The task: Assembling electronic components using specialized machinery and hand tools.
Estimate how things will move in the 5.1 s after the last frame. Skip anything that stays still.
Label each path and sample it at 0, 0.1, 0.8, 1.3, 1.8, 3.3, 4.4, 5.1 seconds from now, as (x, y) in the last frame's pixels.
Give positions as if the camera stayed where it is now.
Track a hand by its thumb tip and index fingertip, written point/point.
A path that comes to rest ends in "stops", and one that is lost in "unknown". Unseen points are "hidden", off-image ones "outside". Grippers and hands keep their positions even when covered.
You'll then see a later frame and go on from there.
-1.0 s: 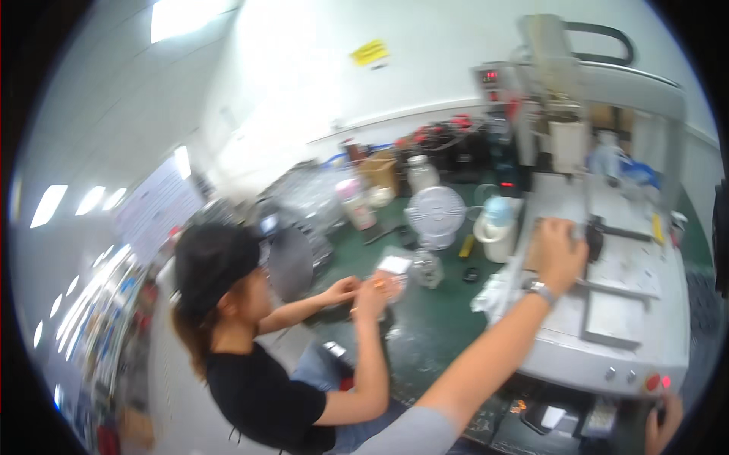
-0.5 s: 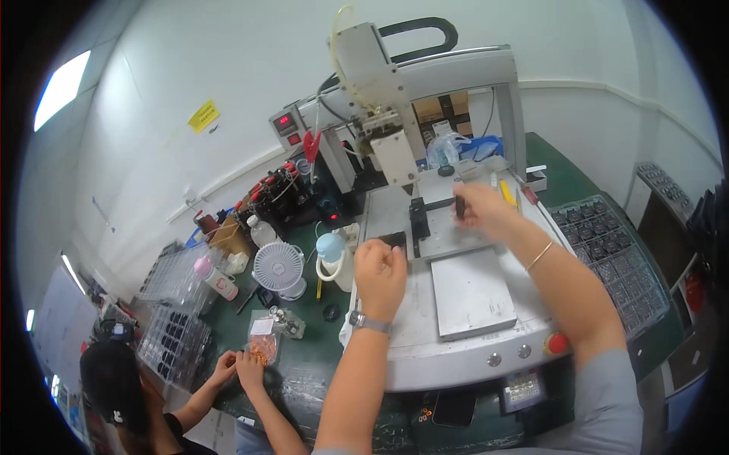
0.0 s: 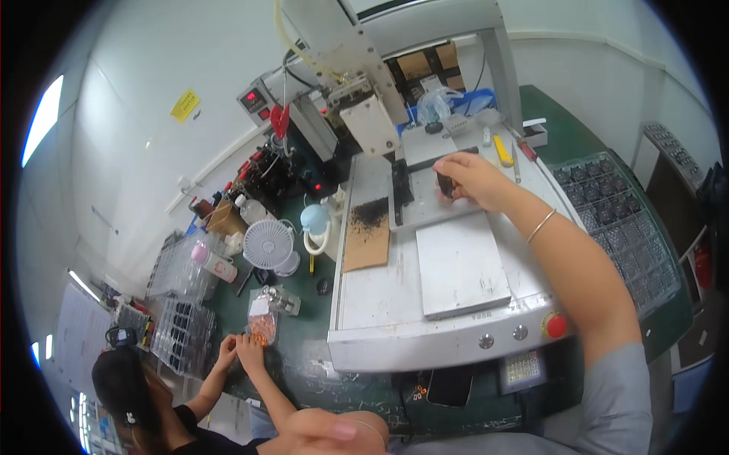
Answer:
round black plastic part: (445, 183) (445, 183) (446, 189) (435, 194) (429, 217) (443, 214) stops
small flat black plastic piece: hidden hidden hidden (387, 205) (379, 180) (416, 143) (374, 169) (374, 169)
left hand: outside outside outside (414, 201)/(387, 193) (389, 192)/(381, 204) (501, 302)/(485, 229) (499, 342)/(510, 271) (500, 341)/(510, 270)
right hand: (438, 165)/(435, 172) (437, 165)/(435, 172) (435, 168)/(435, 175) (425, 209)/(421, 187) (430, 230)/(420, 210) (412, 160)/(418, 138) (374, 187)/(370, 157) (375, 188)/(370, 157)

